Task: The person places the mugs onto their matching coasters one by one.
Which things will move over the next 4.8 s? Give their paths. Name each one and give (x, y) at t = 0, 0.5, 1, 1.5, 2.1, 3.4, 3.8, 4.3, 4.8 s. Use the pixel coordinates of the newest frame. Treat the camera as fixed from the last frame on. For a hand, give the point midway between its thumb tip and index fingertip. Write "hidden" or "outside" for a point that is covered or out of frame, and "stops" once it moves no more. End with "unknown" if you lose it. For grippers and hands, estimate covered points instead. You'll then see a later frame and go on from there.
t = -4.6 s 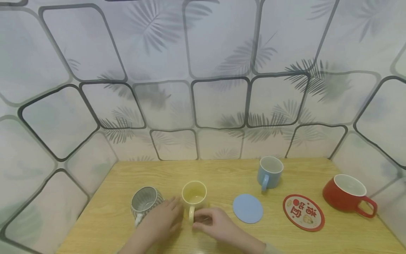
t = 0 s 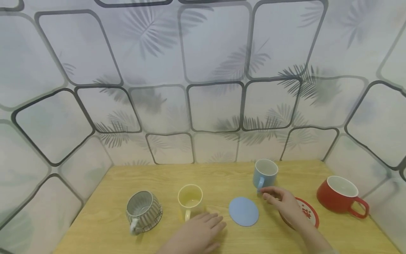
left hand: (223, 234) (227, 232) (229, 225) (231, 216) (234, 210) stops
right hand: (261, 192) (263, 190) (264, 188) (262, 186) (259, 186) (256, 185) stops

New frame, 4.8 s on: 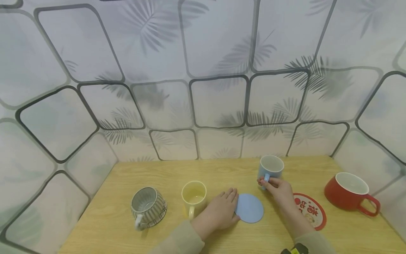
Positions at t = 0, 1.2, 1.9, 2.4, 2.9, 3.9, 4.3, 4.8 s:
light blue mug: (270, 171) (269, 171) (268, 170) (266, 172) (265, 174) (261, 178) (259, 180) (258, 183)
right hand: (260, 179) (260, 181) (260, 181) (259, 183) (257, 186) (255, 191) (254, 195) (253, 199)

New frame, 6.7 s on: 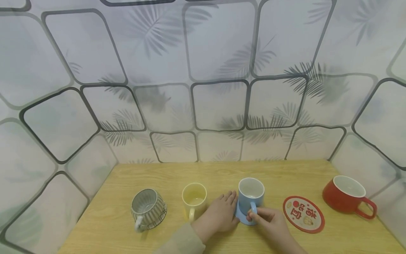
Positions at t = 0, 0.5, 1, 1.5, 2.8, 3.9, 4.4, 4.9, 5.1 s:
right hand: (249, 214) (248, 215) (248, 217) (248, 218) (248, 218) (254, 220) (257, 219) (262, 214) (265, 212)

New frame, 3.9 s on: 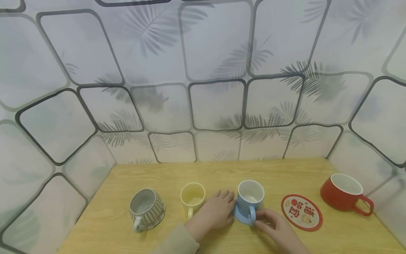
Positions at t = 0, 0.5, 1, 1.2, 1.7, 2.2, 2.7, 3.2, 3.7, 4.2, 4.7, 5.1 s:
left hand: (235, 208) (234, 210) (234, 209) (234, 207) (240, 208) (257, 218) (266, 225) (271, 229) (276, 233) (279, 232) (281, 232) (287, 235)
right hand: (252, 219) (255, 218) (261, 212) (263, 211) (268, 207) (274, 206) (281, 206) (288, 204) (294, 204) (303, 203) (311, 201) (317, 200)

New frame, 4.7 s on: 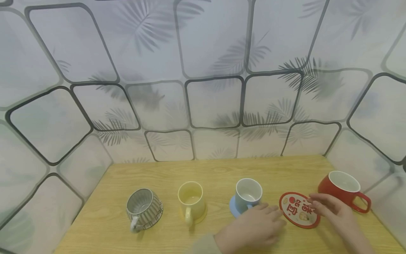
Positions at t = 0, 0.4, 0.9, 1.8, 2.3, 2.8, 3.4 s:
left hand: (279, 230) (285, 233) (288, 229) (293, 222) (293, 216) (292, 212) unknown
right hand: (309, 199) (315, 198) (325, 197) (344, 197) (355, 195) (363, 194) (373, 194)

